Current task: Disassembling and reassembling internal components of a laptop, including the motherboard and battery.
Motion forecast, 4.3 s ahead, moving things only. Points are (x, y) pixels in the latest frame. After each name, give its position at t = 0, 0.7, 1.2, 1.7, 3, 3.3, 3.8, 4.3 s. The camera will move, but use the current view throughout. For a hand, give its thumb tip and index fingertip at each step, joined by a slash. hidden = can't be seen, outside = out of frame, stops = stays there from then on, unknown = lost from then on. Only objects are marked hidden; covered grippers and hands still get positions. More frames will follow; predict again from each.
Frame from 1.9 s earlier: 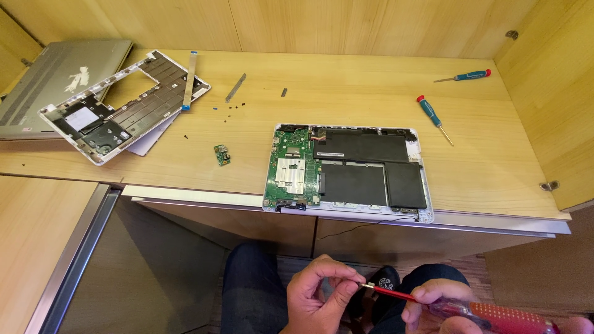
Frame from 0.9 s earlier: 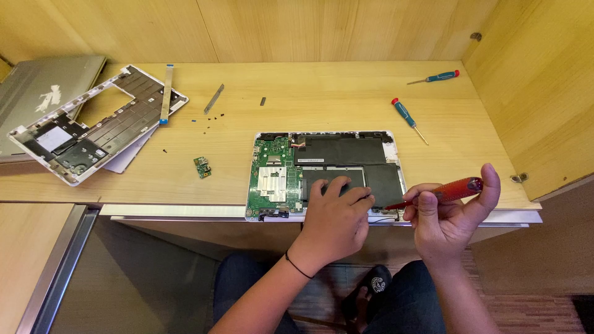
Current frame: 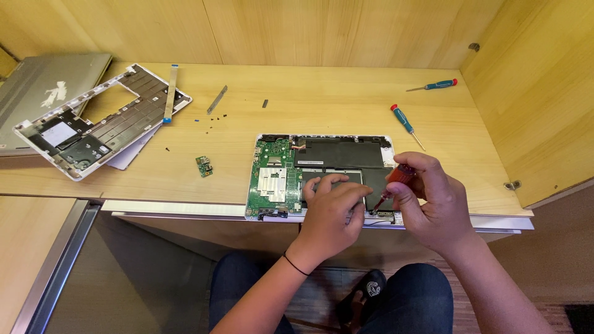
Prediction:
red screwdriver: (394, 184) (384, 178) (386, 175) (385, 183) hidden hidden (385, 194) (386, 195)
left hand: (362, 208)/(371, 191) (398, 193)/(394, 182) (387, 193)/(386, 177) (391, 195)/(394, 178) (393, 207)/(392, 189) (380, 198)/(384, 183) (390, 205)/(394, 188) (300, 161)/(301, 154)
right hand: (394, 185)/(399, 158) (377, 174)/(402, 166) (393, 182)/(398, 167) (420, 187)/(385, 177) (413, 207)/(382, 190) (385, 194)/(390, 180) (408, 193)/(402, 187) (395, 196)/(409, 193)

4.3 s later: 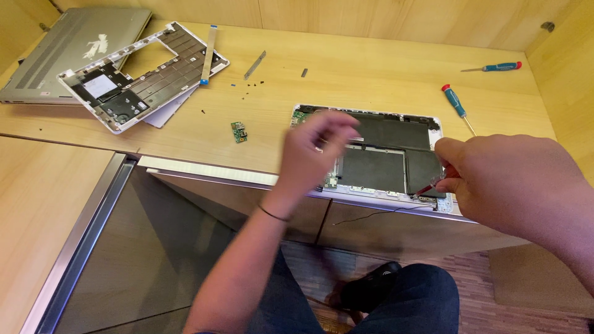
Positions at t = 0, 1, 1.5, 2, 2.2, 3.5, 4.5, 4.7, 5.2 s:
red screwdriver: (442, 180) (570, 273) (570, 310) (457, 332) outside (477, 316) (403, 118) (401, 118) (393, 117)
tiny black screw: (255, 85) hidden hidden (384, 267) (391, 267) (396, 253) (363, 149) stops
left hand: (351, 134)/(354, 126) (256, 88)/(256, 85) (284, 84)/(279, 86) (386, 256)/(384, 258) (394, 266)/(395, 270) (395, 249)/(398, 249) (340, 154)/(353, 138) stops
right hand: (453, 182)/(469, 180) (592, 270)/(572, 266) outside (471, 322)/(443, 330) (468, 330)/outside outside/(495, 304) (401, 110)/(418, 92) (398, 109)/(415, 90) (389, 109)/(405, 89)

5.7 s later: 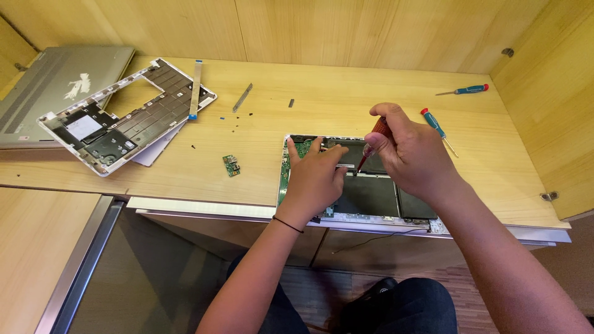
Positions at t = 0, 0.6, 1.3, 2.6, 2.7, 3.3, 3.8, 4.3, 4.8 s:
red screwdriver: (371, 146) (374, 143) (367, 142) (362, 150) (359, 148) (372, 147) (368, 153) (363, 155) (374, 160)
tiny black screw: (237, 117) (237, 117) (237, 117) (237, 117) (237, 117) (237, 117) (237, 117) (248, 129) (262, 144)
left hand: (345, 171)/(348, 153) (375, 155)/(371, 139) (376, 156)/(375, 149) (372, 153)/(371, 146) (370, 153)/(366, 146) (377, 157)/(373, 142) (365, 157)/(361, 142) (234, 120)/(237, 116) (232, 121)/(233, 122)
right hand: (367, 133)/(371, 116) (387, 131)/(388, 137) (372, 131)/(386, 133) (388, 144)/(375, 132) (375, 150)/(371, 135) (387, 143)/(381, 142) (385, 154)/(377, 142) (367, 154)/(371, 138) (380, 163)/(380, 149)

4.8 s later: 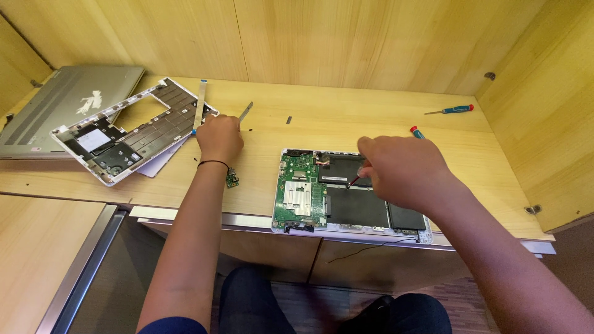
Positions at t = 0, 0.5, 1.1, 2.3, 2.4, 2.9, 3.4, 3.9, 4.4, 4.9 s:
red screwdriver: (364, 170) (451, 237) (393, 285) (446, 322) (456, 305) (440, 320) (436, 316) (434, 322) (437, 329) (444, 327)
tiny black screw: (264, 157) (277, 172) (367, 272) (373, 301) (361, 290) (360, 287) (361, 285) (364, 287) (373, 295) (375, 297)
left hand: (233, 134)/(234, 135) (286, 174)/(286, 173) (358, 271)/(358, 272) (368, 297)/(365, 300) (356, 287)/(356, 291) (354, 284)/(354, 288) (353, 281)/(355, 288) (357, 283)/(359, 290) (363, 290)/(365, 299) (363, 289)/(365, 300)
right hand: (369, 172)/(370, 159) (478, 247)/(470, 236) (365, 276)/(363, 269) (430, 332)/(415, 309) (454, 331)/(441, 299) outside/(493, 330) outside/(491, 330) outside/(457, 326) outside outside

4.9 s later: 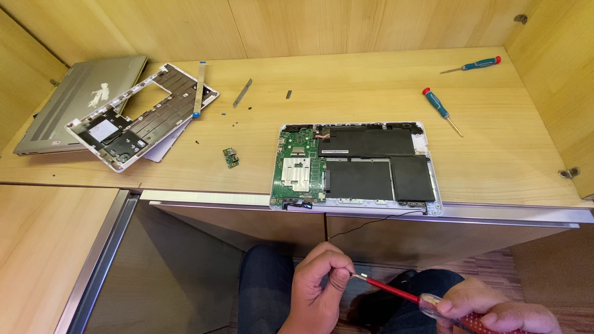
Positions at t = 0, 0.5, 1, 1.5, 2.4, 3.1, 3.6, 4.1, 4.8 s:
red screwdriver: (436, 305) (433, 301) (431, 303) (441, 302) (446, 307) (452, 305) (454, 307) (484, 285) (495, 144)
tiny black screw: (351, 274) (348, 273) (348, 273) (351, 278) (353, 273) (356, 275) (359, 272) (387, 253) (435, 156)
left hand: (347, 265)/(353, 277) (344, 263)/(348, 277) (344, 265)/(350, 277) (345, 265)/(350, 277) (347, 264)/(354, 273) (351, 265)/(356, 274) (354, 265)/(359, 274) (356, 263)/(363, 255) (414, 185)/(417, 161)
right hand: outside/(493, 323) outside/(483, 312) outside/(479, 313) (523, 292)/(430, 291) (504, 301)/(434, 300) (529, 312)/(444, 297) (521, 313)/(443, 296) (537, 303)/(532, 290) (501, 135)/(538, 119)

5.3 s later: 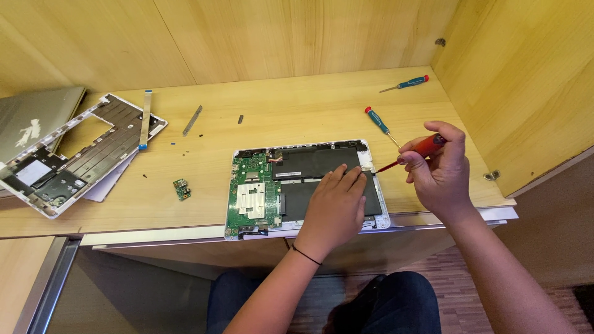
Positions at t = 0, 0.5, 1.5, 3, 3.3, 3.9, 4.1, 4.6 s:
red screwdriver: (411, 154) (386, 140) (381, 139) (386, 137) (382, 143) (386, 148) (389, 148) (375, 158)
left hand: (363, 200)/(365, 179) (386, 161)/(380, 142) (389, 144)/(378, 118) (389, 155)/(385, 130) (383, 154)/(383, 131) (366, 153)/(364, 126) (268, 137)/(262, 112) (190, 141)/(199, 133)
right hand: (408, 151)/(429, 126) (379, 136)/(385, 122) (379, 136)/(384, 124) (372, 136)/(407, 133) (391, 138)/(390, 135) (400, 135)/(400, 134) (405, 130)/(407, 135) (375, 147)/(387, 149)

